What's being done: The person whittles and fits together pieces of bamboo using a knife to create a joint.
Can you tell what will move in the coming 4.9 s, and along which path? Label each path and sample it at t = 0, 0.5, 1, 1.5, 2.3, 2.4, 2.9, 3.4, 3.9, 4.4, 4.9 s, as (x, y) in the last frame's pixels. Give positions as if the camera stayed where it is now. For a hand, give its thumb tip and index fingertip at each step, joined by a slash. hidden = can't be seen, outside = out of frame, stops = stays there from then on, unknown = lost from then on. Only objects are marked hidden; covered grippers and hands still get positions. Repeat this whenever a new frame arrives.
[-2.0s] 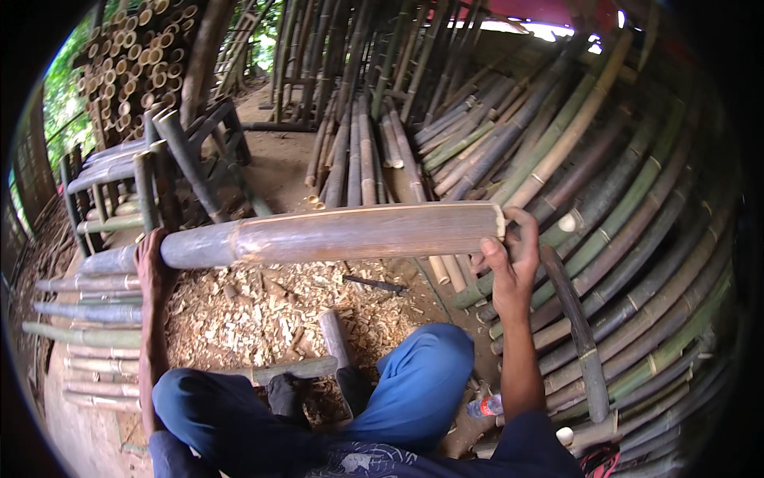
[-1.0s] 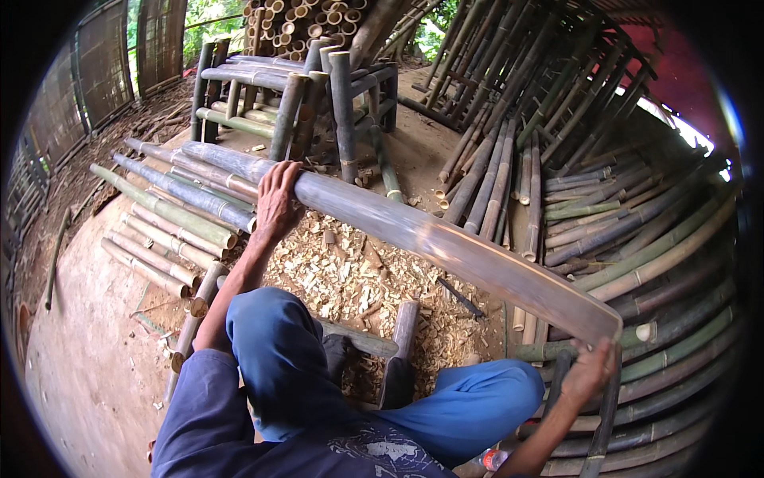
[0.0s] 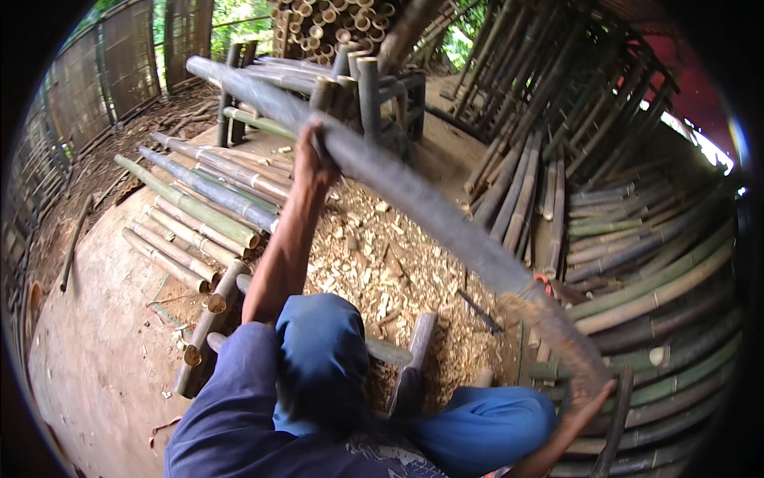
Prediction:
long dark bamboo pole: (388, 179) (355, 234) (369, 240) (349, 227) (457, 230) (458, 228) (418, 125) (412, 155) (447, 245) (398, 172) (320, 46)
left hand: (313, 116)/(330, 124) (258, 156)/(283, 149) (224, 154)/(249, 144) (217, 156)/(243, 142) (202, 128)/(221, 124) (202, 119)/(219, 116) (180, 71)/(193, 60) (187, 108)/(226, 63) (193, 135)/(232, 100) (210, 97)/(232, 86) (219, 57)/(218, 44)
right hand: (612, 384)/(602, 377) (535, 379)/(519, 370) (543, 355)/(556, 351) (534, 361)/(538, 361) (625, 325)/(604, 315) (613, 327)/(602, 327) (571, 346)/(537, 340) (561, 350)/(547, 340) (597, 353)/(576, 337) (566, 337)/(571, 338) (551, 349)/(552, 345)

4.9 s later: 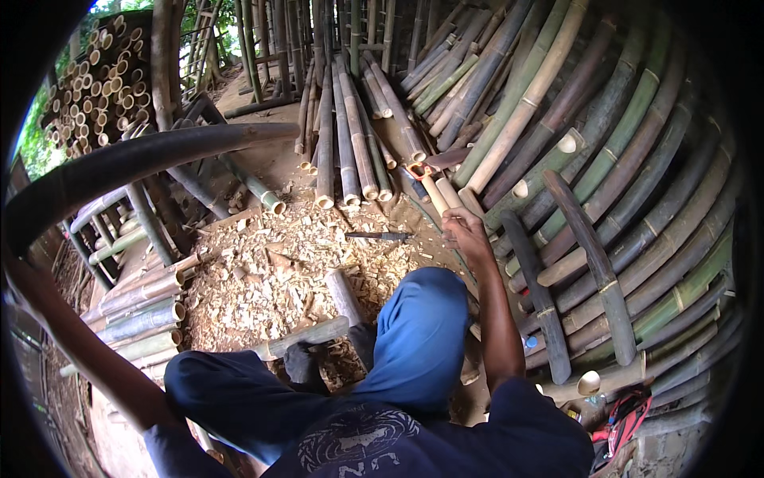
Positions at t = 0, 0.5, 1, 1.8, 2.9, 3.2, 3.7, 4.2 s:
long dark bamboo pole: (90, 173) (62, 181) (51, 251) (234, 189) (341, 57) (348, 34) (342, 61) (322, 87)
left hand: (45, 248)/(39, 239) (46, 232)/(37, 218) (59, 222)/(48, 198) (133, 241)/(134, 212) (207, 68)/(234, 13) (212, 40)/outside (227, 68)/(259, 16) (217, 118)/(232, 60)
right hand: (442, 220)/(441, 216) (419, 247)/(417, 243) (503, 166)/(498, 152) (478, 125)/(455, 131) (555, 126)/(535, 127) (564, 120)/(541, 129) (560, 130)/(540, 139) (586, 131)/(565, 141)

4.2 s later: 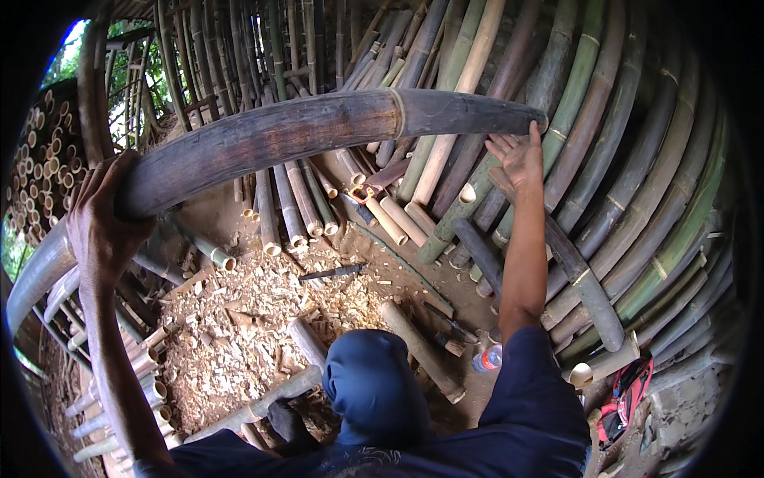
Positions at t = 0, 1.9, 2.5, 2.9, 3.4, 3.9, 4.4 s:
long dark bamboo pole: (227, 149) (44, 295) (62, 242) (80, 232) (76, 243) (109, 172) (162, 107)
right hand: (532, 120)/(511, 134) (247, 222)/(239, 161) (323, 152)/(328, 102) (363, 145)/(358, 95) (348, 173)/(348, 128) (375, 138)/(388, 100) (434, 126)/(448, 89)

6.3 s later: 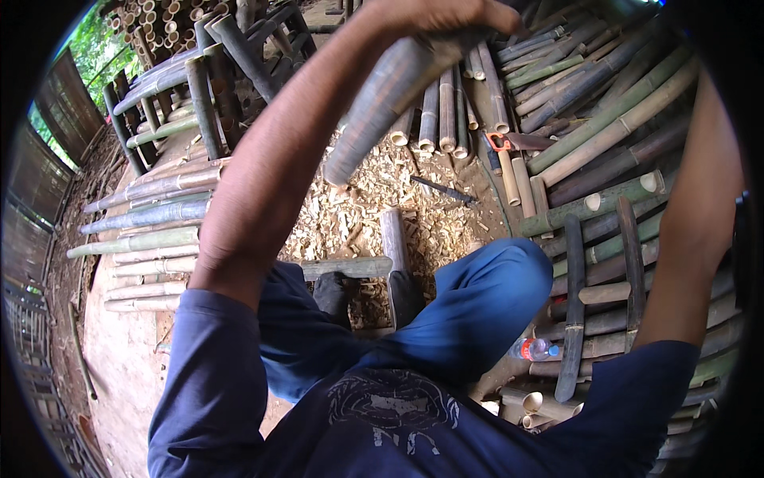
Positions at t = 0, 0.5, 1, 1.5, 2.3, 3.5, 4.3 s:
long dark bamboo pole: (436, 48) (487, 34) (441, 51) (434, 96) (415, 80) (418, 165) (423, 165)
dark-handled knife: (444, 190) (444, 190) (444, 190) (425, 182) hidden (399, 206) (422, 195)
left hand: (525, 20)/outside (503, 79)/(485, 33) (448, 94)/(441, 68) (444, 136)/(426, 99) (445, 115)/(416, 83) (443, 100)/(430, 94) (470, 114)/(451, 98)

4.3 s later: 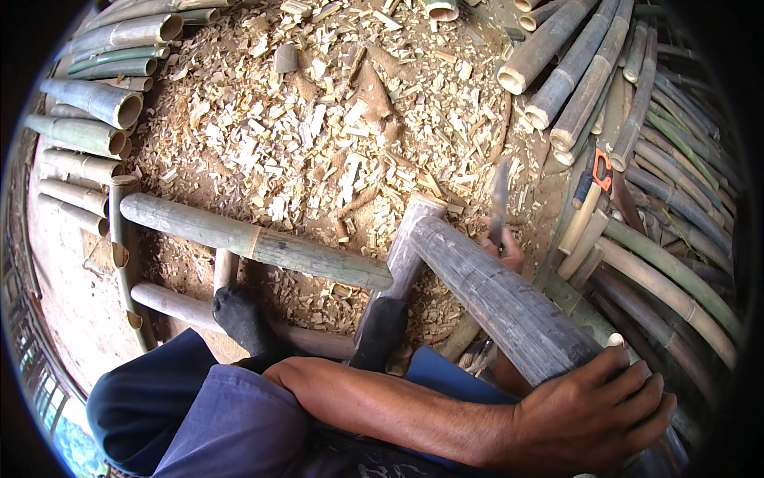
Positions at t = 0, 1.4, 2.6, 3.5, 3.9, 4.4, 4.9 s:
long dark bamboo pole: (555, 353) (592, 79) (130, 115) hidden hidden hidden hidden
dark-handled knife: (498, 213) (472, 242) (470, 266) (470, 266) (470, 266) (479, 259) (476, 161)
short pale bamboo mallet: (461, 337) (461, 337) (461, 337) (461, 337) (461, 337) (461, 337) (476, 314)
left hand: (643, 425)/(667, 402) (637, 379)/(658, 319) (282, 126)/(307, 111) (455, 254)/(437, 129) (421, 199)/(425, 170) (446, 293)/(453, 263) (430, 170)/(422, 159)
right hand: (448, 305)/(453, 290) (462, 257)/(468, 246) (523, 293)/(557, 277) (338, 148)/(338, 113) (471, 264)/(486, 259) (462, 270)/(462, 267) (452, 341)/(477, 335)

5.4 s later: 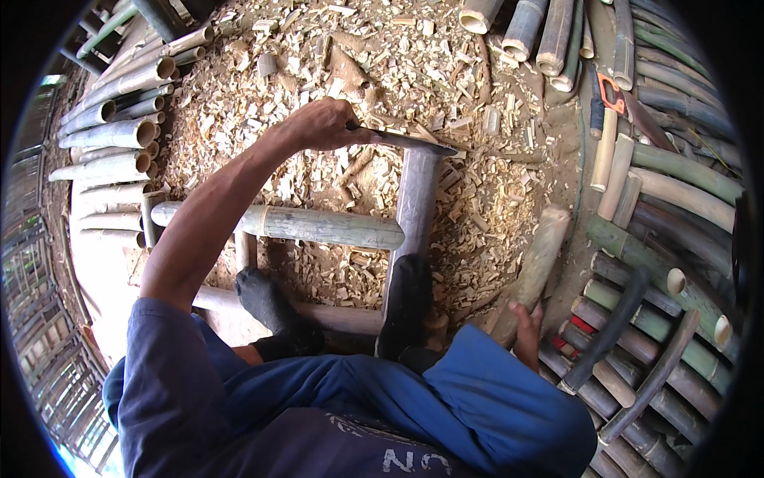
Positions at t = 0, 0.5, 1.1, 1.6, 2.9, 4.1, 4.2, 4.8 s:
dark-handled knife: (400, 140) (408, 144) (403, 140) (405, 142) (398, 144) (385, 146) (390, 146) (388, 209)
short pale bamboo mallet: (534, 272) (546, 226) (537, 203) (531, 201) (525, 152) (540, 141) (548, 144) (534, 203)
left hand: (371, 139)/(351, 139) (376, 144)/(355, 142) (376, 138)/(355, 140) (376, 139)/(355, 141) (371, 145)/(349, 141) (358, 157)/(345, 156) (361, 159)/(346, 150) (354, 215)/(349, 194)
right hand: (516, 305)/(527, 288) (544, 269)/(537, 237) (539, 256)/(536, 212) (533, 254)/(534, 207) (513, 182)/(522, 132) (524, 183)/(534, 135) (539, 187)/(537, 152) (525, 225)/(523, 210)

